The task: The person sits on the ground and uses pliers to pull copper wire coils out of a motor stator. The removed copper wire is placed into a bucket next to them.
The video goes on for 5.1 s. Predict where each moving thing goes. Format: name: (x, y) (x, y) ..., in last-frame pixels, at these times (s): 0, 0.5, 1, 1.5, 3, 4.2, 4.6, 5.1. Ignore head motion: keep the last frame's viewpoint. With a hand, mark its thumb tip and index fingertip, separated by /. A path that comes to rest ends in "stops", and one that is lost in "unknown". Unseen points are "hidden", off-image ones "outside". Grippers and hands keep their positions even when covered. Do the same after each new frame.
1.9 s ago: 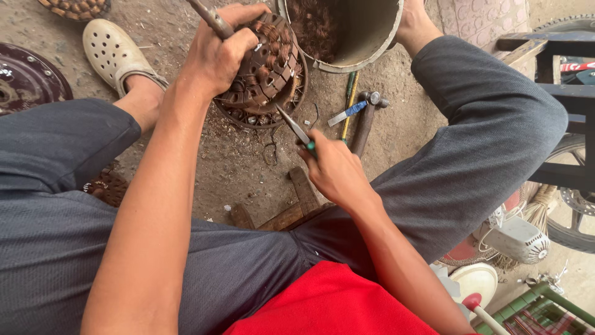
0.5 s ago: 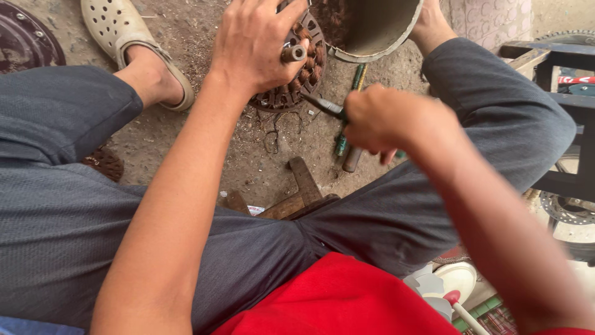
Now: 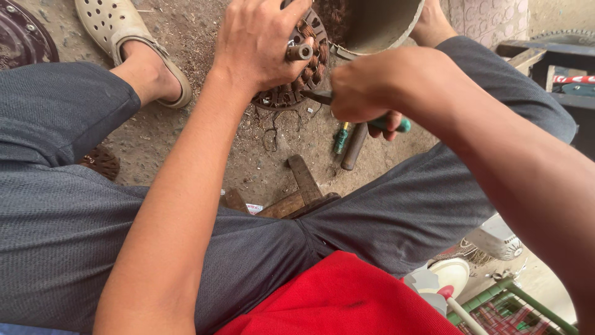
green-handled needle-nose pliers: (349, 108) (399, 125) (342, 152) (351, 138) (325, 136) (307, 135) (313, 134) (326, 124)
left hand: (305, 37)/(306, 0) (303, 39)/(301, 10) (313, 52)/(312, 9) (304, 46)/(310, 6) (302, 40)/(311, 16) (296, 31)/(311, 9) (299, 37)/(314, 12) (301, 40)/(315, 15)
right hand: (351, 106)/(374, 123) (382, 139)/(378, 138) (339, 168)/(337, 158) (344, 153)/(338, 143) (325, 154)/(326, 129) (306, 131)/(287, 151) (306, 146)/(309, 150) (324, 132)/(322, 145)

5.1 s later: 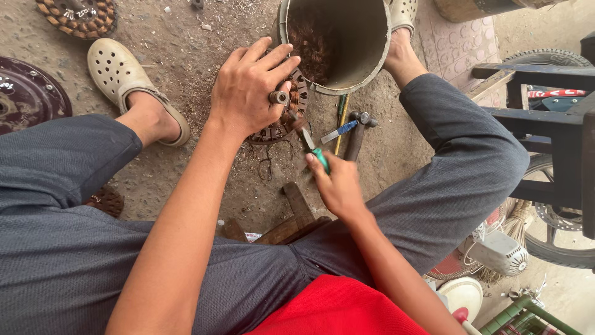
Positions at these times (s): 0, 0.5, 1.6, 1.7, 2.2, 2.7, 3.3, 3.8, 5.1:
green-handled needle-nose pliers: (314, 151) (374, 111) (299, 172) (301, 172) (301, 171) (301, 175) (300, 166) hidden (303, 163)
small copper wire coil: (297, 122) (383, 59) hidden hidden hidden hidden hidden hidden hidden
left hand: (284, 80)/(295, 59) (282, 82)/(294, 60) (282, 81)/(295, 58) (283, 81)/(294, 58) (283, 80)/(292, 60) (283, 81)/(292, 60) (282, 80)/(292, 58) (287, 81)/(299, 58) (291, 67)/(297, 52)
right hand: (312, 158)/(312, 170) (366, 130)/(359, 123) (302, 180)/(290, 186) (301, 179)/(292, 188) (298, 178)/(302, 195) (300, 183)/(303, 198) (296, 172)/(306, 190) (292, 155)/(296, 142) (301, 174)/(300, 178)

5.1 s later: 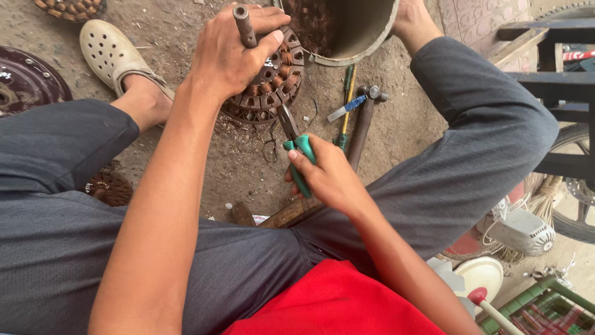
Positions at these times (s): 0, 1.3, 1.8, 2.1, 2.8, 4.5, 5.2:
green-handled needle-nose pliers: (295, 141) (299, 144) (291, 135) (292, 142) (289, 143) (276, 148) (276, 153)
left hand: (274, 37)/(280, 20) (275, 46)/(281, 26) (273, 42)/(282, 21) (270, 44)/(282, 22) (264, 46)/(281, 22) unknown
right hand: (292, 153)/(293, 158) (298, 156)/(309, 168) (288, 147)/(309, 152) (289, 151)/(307, 151) (286, 154)/(294, 150) (273, 145)/(274, 148) (278, 159)/(270, 167)

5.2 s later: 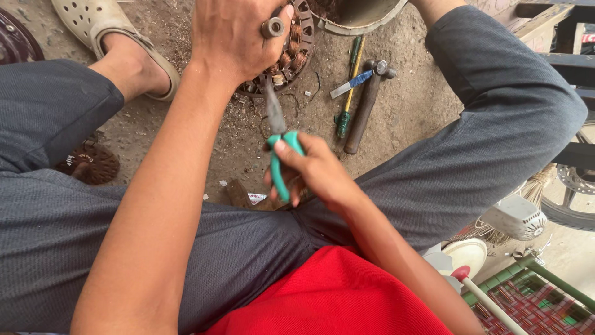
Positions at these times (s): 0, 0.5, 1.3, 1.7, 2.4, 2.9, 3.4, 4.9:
green-handled needle-nose pliers: (281, 136) (316, 138) (297, 75) (364, 35) (390, 63) (311, 138) (308, 127) (316, 158)
round motor stator with shaft: (267, 45) (266, 46) hidden hidden (263, 44) (267, 38) stops
right hand: (283, 143)/(273, 150) (312, 144)/(304, 146) (328, 74)/(339, 87) (312, 90)/(321, 86) (377, 87)/(382, 56) (314, 155)/(311, 138) (299, 148)/(310, 107) (329, 170)/(321, 145)

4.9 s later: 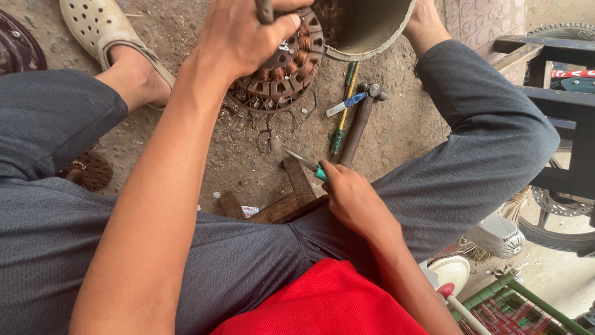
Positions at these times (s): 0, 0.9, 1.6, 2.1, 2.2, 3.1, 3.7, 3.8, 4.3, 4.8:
green-handled needle-nose pliers: (316, 169) (331, 132) (335, 123) (325, 129) (320, 120) (328, 122) (323, 136) (320, 134) (324, 128) (335, 115)
round motor stator with shaft: (278, 54) (275, 64) (274, 65) (271, 63) (270, 60) (272, 63) stops
frayed copper wire bundle: (292, 68) (300, 81) stops
left hand: (291, 26)/(293, 20) (289, 37)/(305, 21) (285, 37)/(304, 23) (284, 35)/(300, 18) (281, 36)/(298, 18) (283, 34)/(300, 16) (283, 38)/(302, 21) stops
right hand: (329, 182)/(322, 158) (332, 148)/(335, 136) (352, 155)/(319, 102) (339, 150)/(309, 104) (338, 156)/(309, 111) (339, 149)/(309, 100) (328, 129)/(309, 99) (324, 139)/(311, 101) (326, 132)/(301, 101) (332, 138)/(337, 100)

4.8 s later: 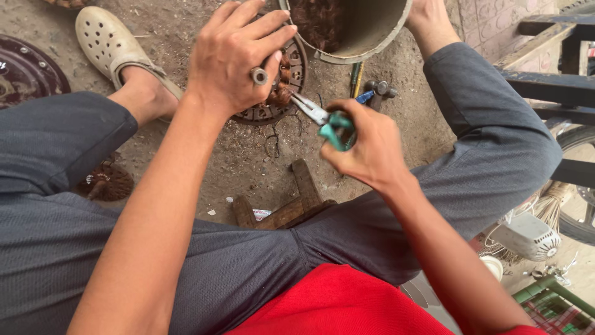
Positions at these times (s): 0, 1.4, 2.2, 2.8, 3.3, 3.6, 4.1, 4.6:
green-handled needle-nose pliers: (328, 122) (322, 134) (323, 145) (315, 123) (313, 114) (310, 113) (315, 122) (303, 136)
right hand: (326, 145)/(330, 107) (329, 153)/(321, 123) (319, 162)/(319, 129) (314, 129)/(313, 106) (322, 117)/(318, 95) (320, 118)/(312, 92) (310, 126)/(323, 124) (291, 144)/(297, 153)

